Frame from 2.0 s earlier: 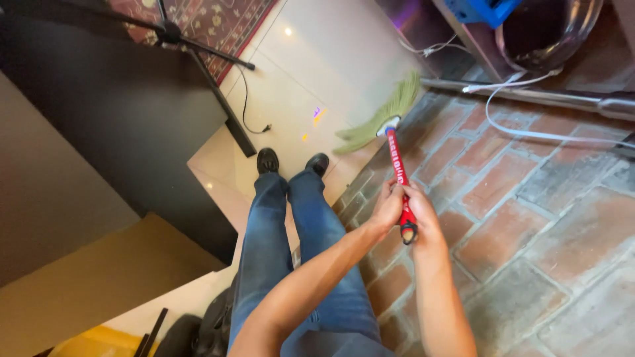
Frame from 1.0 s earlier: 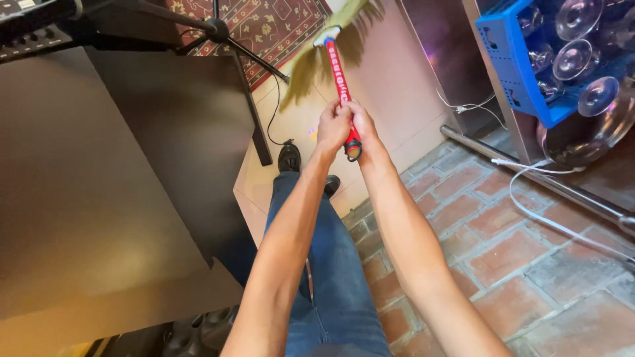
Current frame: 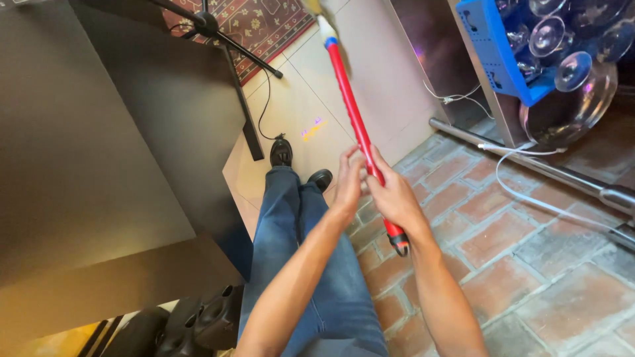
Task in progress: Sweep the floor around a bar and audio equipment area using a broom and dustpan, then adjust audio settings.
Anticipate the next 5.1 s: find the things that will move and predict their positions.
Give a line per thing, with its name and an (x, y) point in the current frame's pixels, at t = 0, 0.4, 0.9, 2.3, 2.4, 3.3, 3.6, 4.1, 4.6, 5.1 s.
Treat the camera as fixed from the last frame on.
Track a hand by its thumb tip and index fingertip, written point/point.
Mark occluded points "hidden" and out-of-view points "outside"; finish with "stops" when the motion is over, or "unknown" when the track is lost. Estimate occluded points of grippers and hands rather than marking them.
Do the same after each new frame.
grass broom with red handle: (336, 61) (312, 87) (380, 145) (383, 111) (390, 125) (387, 168) (416, 161) (396, 160) (323, 149) (384, 162)
left hand: (362, 160)/(358, 147) (337, 131)/(324, 126) (377, 183)/(367, 177) (379, 165)/(367, 153) (382, 174)/(372, 163) (374, 213)/(366, 200) (393, 222)/(383, 200) (389, 219)/(379, 201) (340, 199)/(328, 188) (388, 230)/(378, 215)
right hand: (370, 176)/(377, 142) (339, 140)/(332, 139) (384, 190)/(378, 184) (385, 176)/(380, 160) (390, 185)/(385, 171) (372, 219)/(367, 222) (385, 230)/(382, 215) (388, 228)/(380, 226) (351, 210)/(342, 195) (396, 247)/(396, 226)

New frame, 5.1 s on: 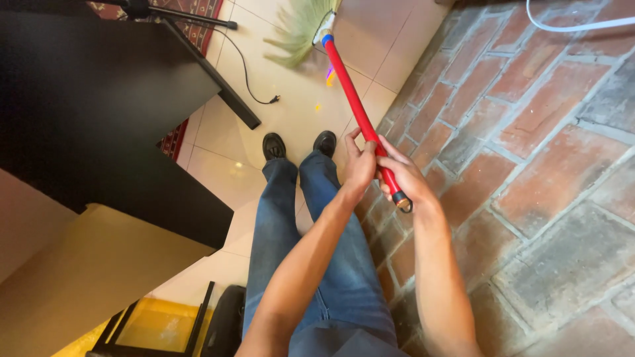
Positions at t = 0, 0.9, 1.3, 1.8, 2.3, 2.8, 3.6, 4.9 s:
grass broom with red handle: (334, 58) (320, 143) (294, 230) (233, 284) (189, 350) outside (284, 303) (318, 247)
left hand: (372, 142)/(360, 130) (320, 209)/(301, 182) (285, 313)/(285, 300) outside outside outside outside (330, 309)/(343, 301)
right hand: (381, 158)/(380, 134) (317, 250)/(304, 258) outside outside outside outside outside (341, 309)/(341, 305)

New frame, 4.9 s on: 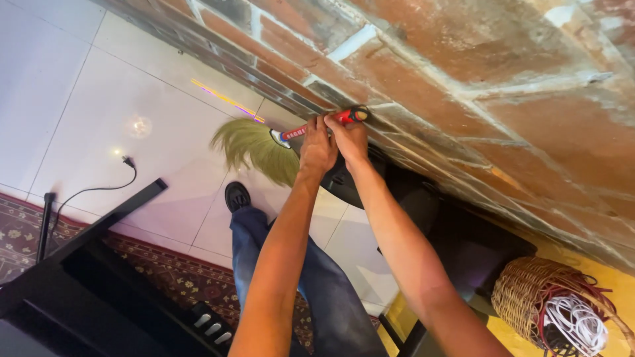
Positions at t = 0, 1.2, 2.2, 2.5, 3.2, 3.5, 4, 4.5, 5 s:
grass broom with red handle: (292, 135) (279, 154) stops
left hand: (335, 133)/(325, 113) (286, 244)/(260, 215) outside outside outside outside outside outside (67, 203)/(76, 214)
right hand: (328, 117)/(328, 116) (271, 236)/(269, 197) outside outside unknown

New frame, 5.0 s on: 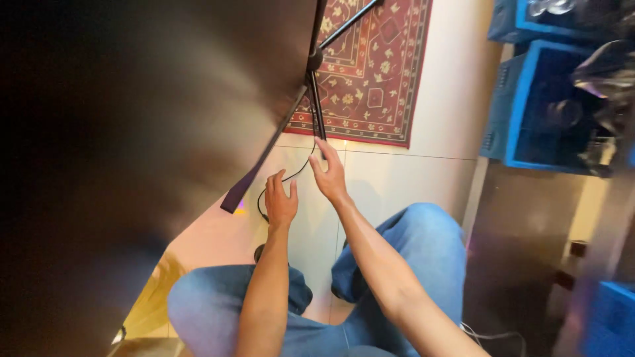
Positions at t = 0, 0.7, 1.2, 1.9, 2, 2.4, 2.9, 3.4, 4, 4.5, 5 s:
black power cord with plug: (296, 174) (287, 184) (293, 168) (316, 179) (314, 183) (304, 158) (326, 105) (346, 29) (346, 46) (373, 63) (347, 92)
left hand: (294, 182)/(283, 170) (280, 189)/(277, 185) (294, 172)/(286, 182) (313, 185)/(309, 202) (320, 187)/(314, 204) (306, 187)/(298, 166) (341, 127)/(345, 122) outside/(383, 22) (384, 26)/(379, 39) (411, 37)/(404, 41) (395, 113)/(372, 109)
right hand: (311, 158)/(318, 140) (291, 182)/(285, 168) (303, 170)/(304, 170) (324, 176)/(321, 166) (325, 179)/(321, 165) (384, 162)/(372, 156) outside unknown

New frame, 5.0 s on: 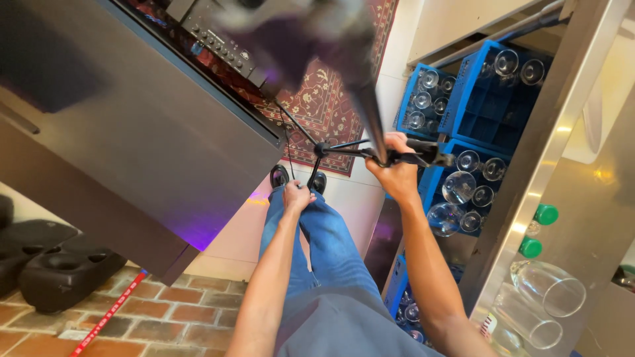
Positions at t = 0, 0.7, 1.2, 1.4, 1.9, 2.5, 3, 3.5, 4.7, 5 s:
black tripod microphone stand: (369, 153) (372, 142) (374, 129) (373, 127) (383, 114) (392, 83) (387, 42) outside outside outside
black power cord with plug: (293, 174) (295, 131) (298, 126) (293, 123) (291, 126) (301, 107) hidden hidden (265, 87) (236, 68)
left hand: (304, 186)/(300, 181) (303, 139)/(304, 131) (306, 117)/(301, 113) (301, 114)/(294, 110) (299, 117)/(293, 112) (310, 97)/(308, 96) (319, 67)/(321, 66) (302, 60)/(305, 62) (267, 76)/(254, 78) (232, 57)/(224, 59)
right hand: (369, 159)/(377, 146) (378, 141)/(389, 131) (378, 119)/(389, 115) (376, 117)/(396, 112) (391, 97)/(406, 94) (404, 62)/(418, 56) (390, 13)/(403, 8) outside (274, 85)/(257, 78) (235, 65)/(236, 58)

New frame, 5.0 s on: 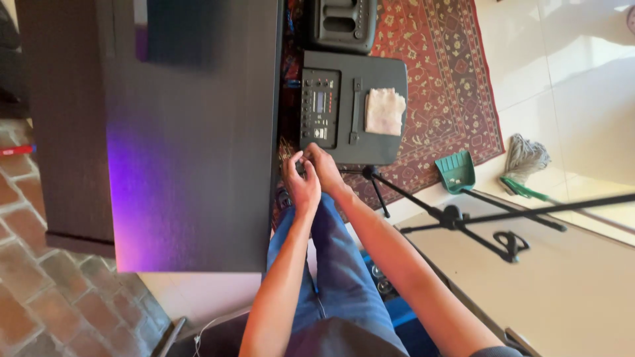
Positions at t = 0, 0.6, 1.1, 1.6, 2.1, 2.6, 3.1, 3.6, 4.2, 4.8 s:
black power cord with plug: (301, 164) (301, 121) (293, 121) (327, 110) (318, 109) (317, 102) (310, 111) hidden hidden hidden
left hand: (308, 161)/(301, 153) (308, 116)/(300, 112) (293, 133)/(289, 132) (325, 116)/(322, 116) (321, 113)/(317, 117) (321, 113)/(309, 111) (310, 122)/(308, 125) (343, 138)/(341, 137) (407, 219)/(405, 208) (524, 298)/(526, 280)
right hand: (303, 160)/(308, 157) (308, 116)/(302, 110) (300, 105)/(301, 103) (331, 83)/(326, 75) (311, 79)/(309, 73) (331, 85)/(324, 81) (331, 106)/(328, 105) (360, 135)/(356, 132) (434, 232)/(433, 222) (525, 308)/(530, 301)

